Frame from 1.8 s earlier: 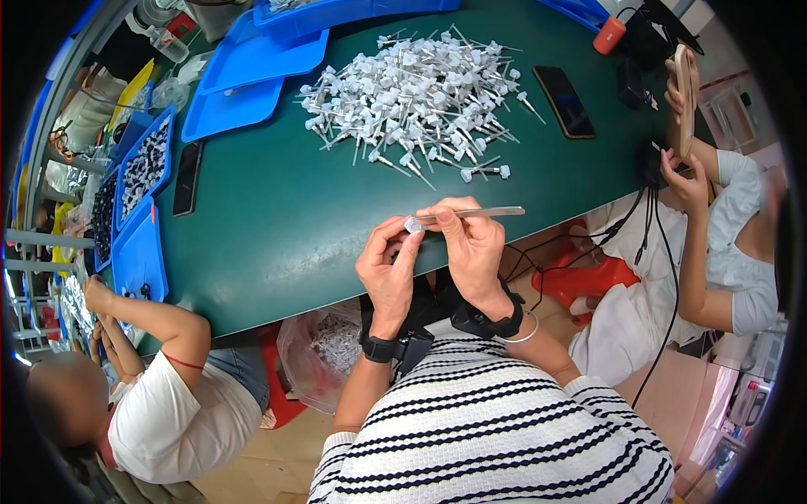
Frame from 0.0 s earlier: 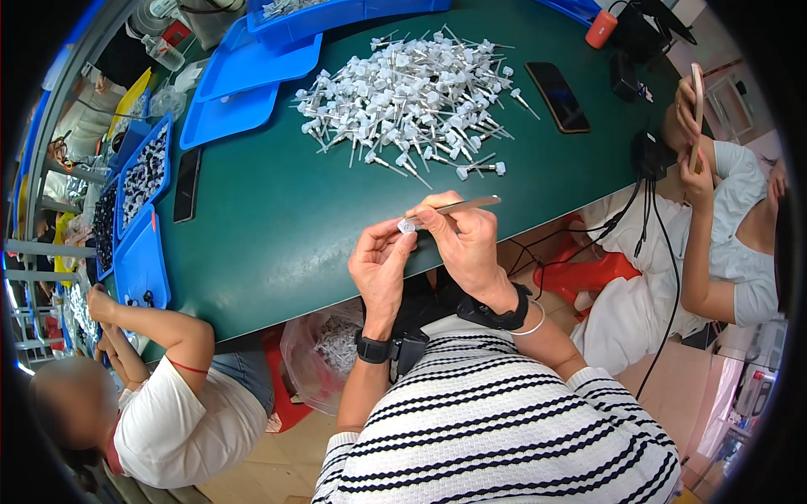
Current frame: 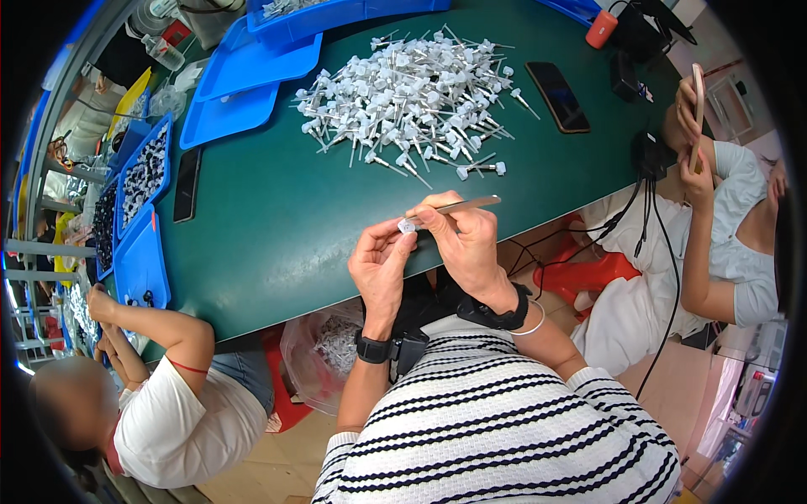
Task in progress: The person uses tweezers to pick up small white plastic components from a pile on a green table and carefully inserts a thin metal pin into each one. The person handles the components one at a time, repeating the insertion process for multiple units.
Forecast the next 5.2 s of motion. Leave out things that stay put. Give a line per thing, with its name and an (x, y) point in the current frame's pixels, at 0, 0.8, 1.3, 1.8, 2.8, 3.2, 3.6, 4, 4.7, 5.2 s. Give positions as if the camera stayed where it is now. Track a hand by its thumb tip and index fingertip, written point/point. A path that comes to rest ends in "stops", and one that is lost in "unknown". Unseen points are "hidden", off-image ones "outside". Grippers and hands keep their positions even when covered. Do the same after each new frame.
metal tweezers: (454, 208) (464, 199) (594, 226) (481, 164) (466, 212) (456, 238) (475, 228) (469, 232) (470, 225) (470, 225)
white plastic component with metal pin: (373, 159) (373, 159) (373, 159) (373, 159) (405, 231) (400, 231) (402, 238) (401, 239) (410, 239) (412, 237)
left hand: (408, 234)/(399, 221) (412, 237)/(404, 219) (397, 244)/(391, 219) (313, 370)/(304, 352) (393, 233)/(396, 221) (401, 240)/(394, 211) (402, 246)/(397, 226) (404, 251)/(401, 227) (414, 247)/(403, 233) (416, 246)/(405, 232)
right hand: (418, 210)/(421, 211) (428, 206)/(427, 203) (574, 217)/(551, 196) (449, 168)/(448, 168) (436, 220)/(427, 218) (423, 244)/(420, 234) (441, 233)/(430, 223) (434, 235)/(427, 227) (433, 226)/(427, 222) (433, 223)/(427, 222)

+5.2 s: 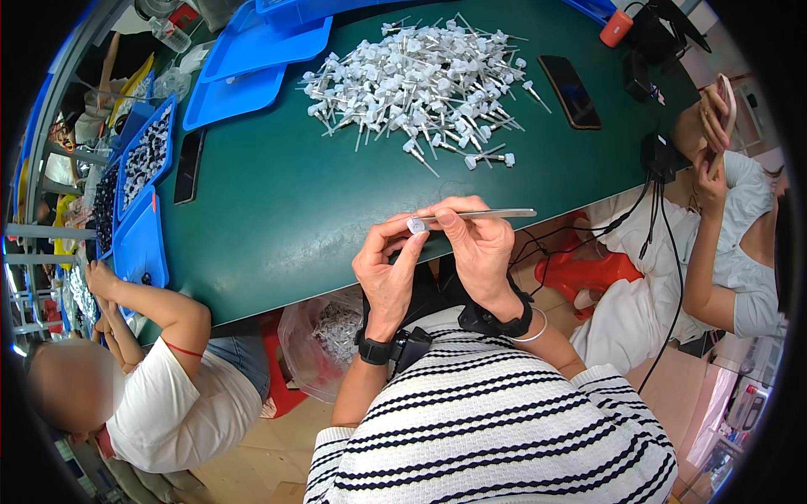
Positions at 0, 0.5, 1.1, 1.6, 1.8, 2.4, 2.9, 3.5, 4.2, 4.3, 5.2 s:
metal tweezers: (477, 215) (473, 222) (473, 218) (456, 222) (463, 217) (473, 212) (473, 213) (473, 211) (468, 209) (467, 209) (485, 207)
left hand: (420, 235)/(409, 220) (421, 235)/(410, 221) (422, 236)/(413, 223) (420, 235)/(411, 223) (416, 233)/(406, 220) (421, 233)/(409, 220) (420, 234)/(409, 222) (421, 236)/(411, 219) (418, 233)/(408, 217) (418, 233)/(407, 216) (408, 232)/(400, 205)
right hand: (439, 212)/(433, 210) (437, 217)/(430, 212) (432, 217)/(431, 216) (421, 222)/(424, 221) (427, 217)/(425, 217) (434, 209)/(431, 207) (434, 210)/(432, 209) (434, 210)/(436, 211) (431, 208)/(434, 213) (430, 208)/(433, 213) (444, 205)/(444, 201)

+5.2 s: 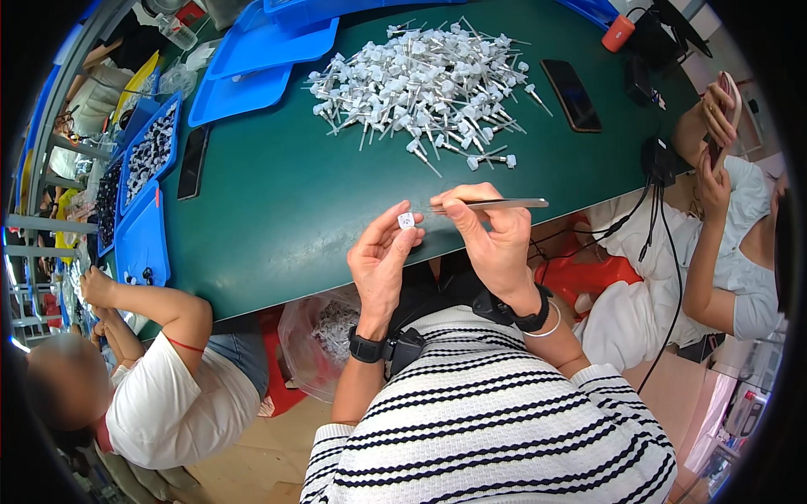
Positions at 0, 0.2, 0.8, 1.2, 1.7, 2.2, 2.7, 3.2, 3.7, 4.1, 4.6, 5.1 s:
metal tweezers: (487, 205) (486, 210) (512, 197) (529, 201) (480, 212) (467, 219) (476, 212) (478, 214) (480, 215) (483, 217) (469, 230) (488, 245)
white plastic component with metal pin: (415, 147) (415, 147) (415, 147) (410, 152) (397, 213) (405, 224) (416, 225) (419, 226) (421, 227) (426, 229) (434, 243) (441, 261)
left hand: (410, 230)/(403, 204) (411, 233)/(404, 208) (343, 261)/(337, 254) (416, 154)/(400, 152) (404, 222)/(387, 199) (417, 233)/(402, 210) (418, 233)/(413, 215) (423, 235)/(414, 216) (425, 235)/(417, 218) (427, 238)/(420, 218) (435, 246)/(427, 228) (433, 261)/(422, 246)
right hand: (446, 202)/(446, 199) (447, 210)/(447, 207) (485, 194)/(480, 194) (501, 197)/(494, 197) (444, 213)/(435, 207) (429, 218)/(425, 214) (440, 210)/(433, 209) (443, 212)/(436, 209) (444, 212)/(438, 210) (446, 216)/(440, 214) (440, 230)/(441, 230) (449, 249)/(448, 247)

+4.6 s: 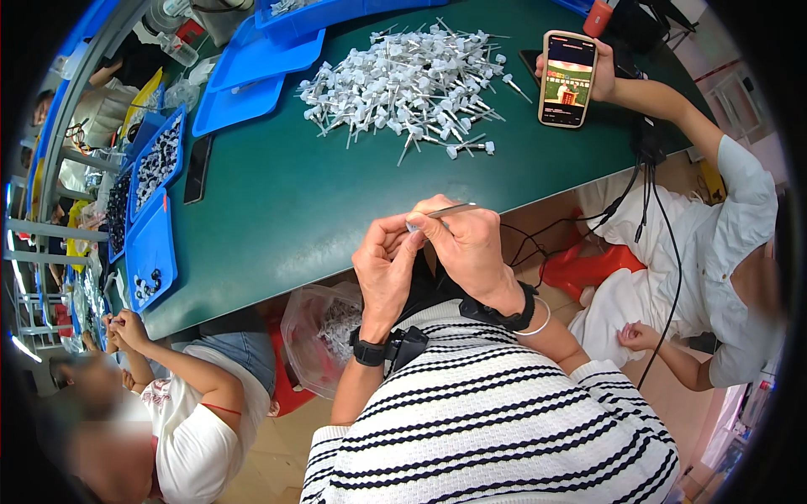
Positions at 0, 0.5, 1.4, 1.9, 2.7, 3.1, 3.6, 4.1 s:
metal tweezers: (445, 212) (464, 224) (459, 232) (477, 208) (464, 200) stops
white plastic component with metal pin: (412, 226) (419, 241) (415, 241) (408, 221) stops
left hand: (418, 232)/(410, 215) (417, 246)/(406, 232) (414, 245)/(409, 226) (412, 233)/(402, 210) (414, 228)/(402, 207) (415, 229)/(404, 209) (414, 231)/(405, 211) (413, 231)/(399, 213)
right hand: (416, 212)/(420, 213) (425, 229)/(426, 229) (432, 234)/(433, 231) (441, 205)/(435, 200) (430, 195)/(424, 196) (433, 198)/(428, 199) (425, 203)/(426, 206) (423, 201)/(426, 206)

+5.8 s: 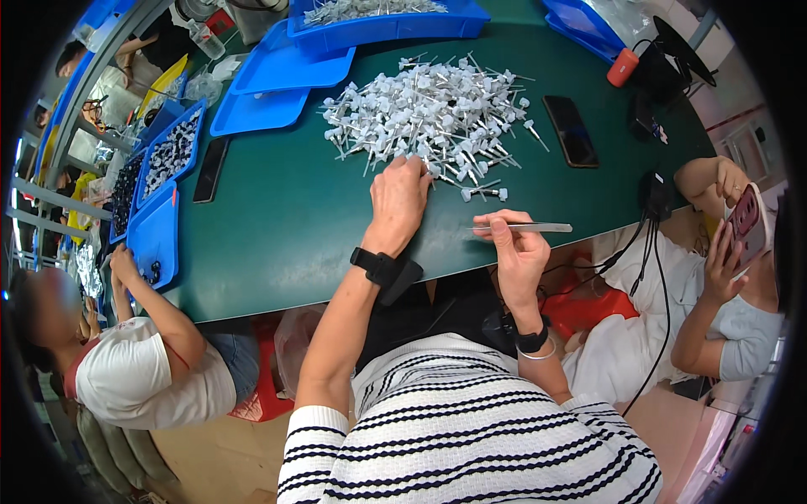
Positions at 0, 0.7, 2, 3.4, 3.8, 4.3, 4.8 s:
metal tweezers: (520, 228) (470, 251) (464, 248) stops
white plastic component with metal pin: (425, 169) (410, 247) hidden (411, 248) stops
left hand: (426, 178)/(420, 171) (403, 256)/(410, 243) unknown
right hand: (497, 217)/(490, 215) (438, 246)/(430, 239) (431, 241)/(426, 237) (432, 239)/(428, 237) (432, 240)/(429, 235) (429, 241)/(425, 236) (427, 243)/(427, 244)

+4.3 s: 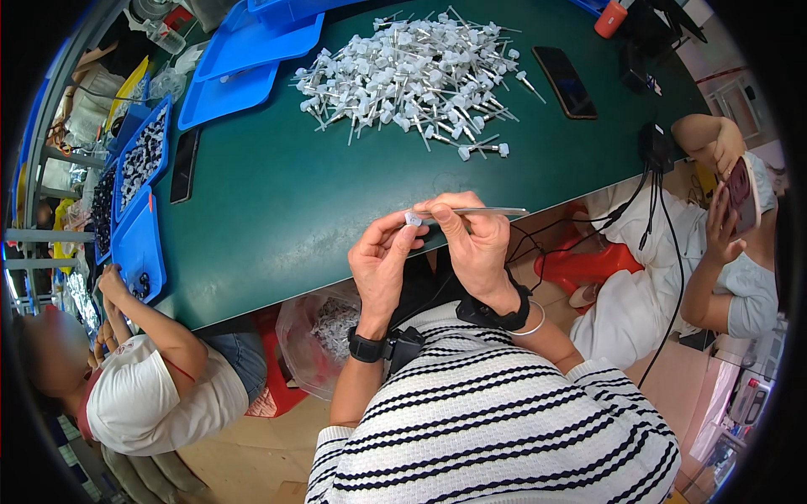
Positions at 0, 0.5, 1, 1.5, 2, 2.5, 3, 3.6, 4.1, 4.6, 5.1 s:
metal tweezers: (469, 210) (467, 213) (446, 211) (469, 209) (468, 208) (468, 208) (470, 208) (470, 209) (467, 208) (451, 204) (476, 211)
white plastic component with metal pin: (414, 218) (413, 219) (414, 222) (409, 219) (411, 220) (412, 221) (412, 221) (413, 221) (410, 222) (406, 218) (394, 220)

